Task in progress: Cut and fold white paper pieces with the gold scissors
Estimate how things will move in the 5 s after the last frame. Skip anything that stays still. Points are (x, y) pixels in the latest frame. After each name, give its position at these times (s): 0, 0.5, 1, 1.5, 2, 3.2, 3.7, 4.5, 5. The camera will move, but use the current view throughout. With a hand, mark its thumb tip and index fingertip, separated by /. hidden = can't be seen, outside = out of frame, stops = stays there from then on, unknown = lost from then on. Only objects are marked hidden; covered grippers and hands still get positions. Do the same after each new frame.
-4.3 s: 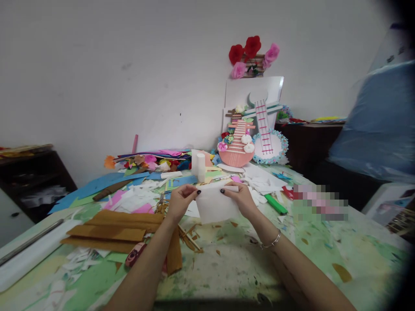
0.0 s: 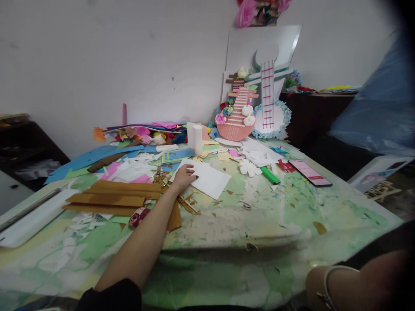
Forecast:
left hand: (199, 177)/(194, 168) (198, 177)/(193, 167) (196, 175)/(194, 167) (195, 173)/(195, 167) (196, 170)/(195, 166) (202, 189)/(196, 192) stops

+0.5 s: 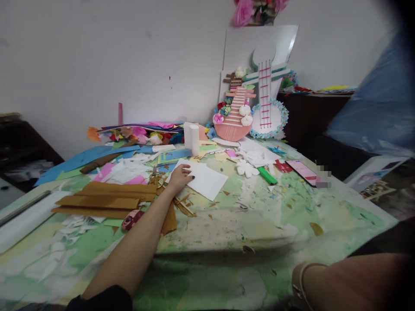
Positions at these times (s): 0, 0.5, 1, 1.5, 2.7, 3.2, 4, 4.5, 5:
left hand: (195, 178)/(190, 168) (193, 176)/(191, 168) (192, 175)/(192, 168) (192, 172)/(192, 167) (199, 190)/(192, 193) (199, 192)/(191, 196) (197, 192)/(192, 197) (197, 192)/(192, 196) (193, 191)/(191, 191)

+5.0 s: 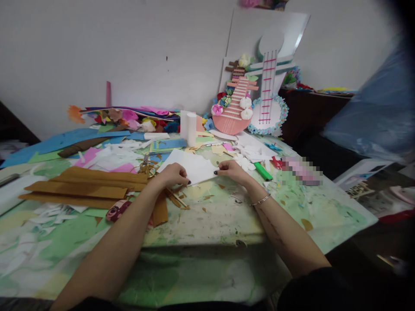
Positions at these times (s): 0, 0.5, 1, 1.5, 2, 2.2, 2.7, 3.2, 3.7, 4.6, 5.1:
left hand: (187, 182)/(185, 182) (187, 184)/(184, 184) (190, 184)/(185, 187) (190, 184)/(183, 188) (188, 185)/(183, 187) (188, 185)/(184, 187) (188, 185)/(184, 186) (187, 185)/(183, 187) (186, 184)/(187, 181) (192, 185)/(206, 184) (192, 186)/(206, 184)
right hand: (216, 173)/(221, 174) (221, 183)/(222, 181) (220, 181)/(223, 183) (220, 181)/(224, 183) (220, 182)/(223, 182) stops

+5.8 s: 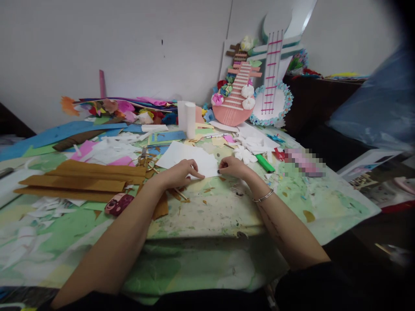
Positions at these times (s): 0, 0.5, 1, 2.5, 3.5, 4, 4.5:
white paper sheet: (203, 166) (201, 166) (201, 166) (201, 166) (204, 168) (204, 174) (207, 178)
left hand: (190, 179)/(205, 179) (190, 180)/(198, 181) (189, 180)/(198, 182) (194, 180)/(198, 178) (194, 154)/(191, 158) (203, 170)/(201, 169) (204, 163)/(195, 168)
right hand: (222, 172)/(221, 172) (218, 174)/(203, 178) (216, 177)/(203, 181) (212, 177)/(205, 175) (223, 151)/(222, 158) (213, 160)/(212, 166) (215, 158)/(211, 161)

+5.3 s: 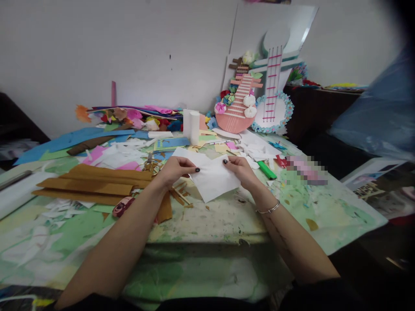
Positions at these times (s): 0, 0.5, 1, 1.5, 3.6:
gold scissors: (151, 164) (151, 164) (151, 164) (151, 164) (187, 128)
left hand: (201, 171)/(195, 170) (205, 174)/(206, 171) (207, 174)/(205, 177) (202, 167)/(194, 176) unknown
right hand: (223, 163)/(220, 165) (218, 167)/(216, 171) (219, 164)/(217, 169) (228, 158)/(223, 161) (182, 132)/(183, 132)

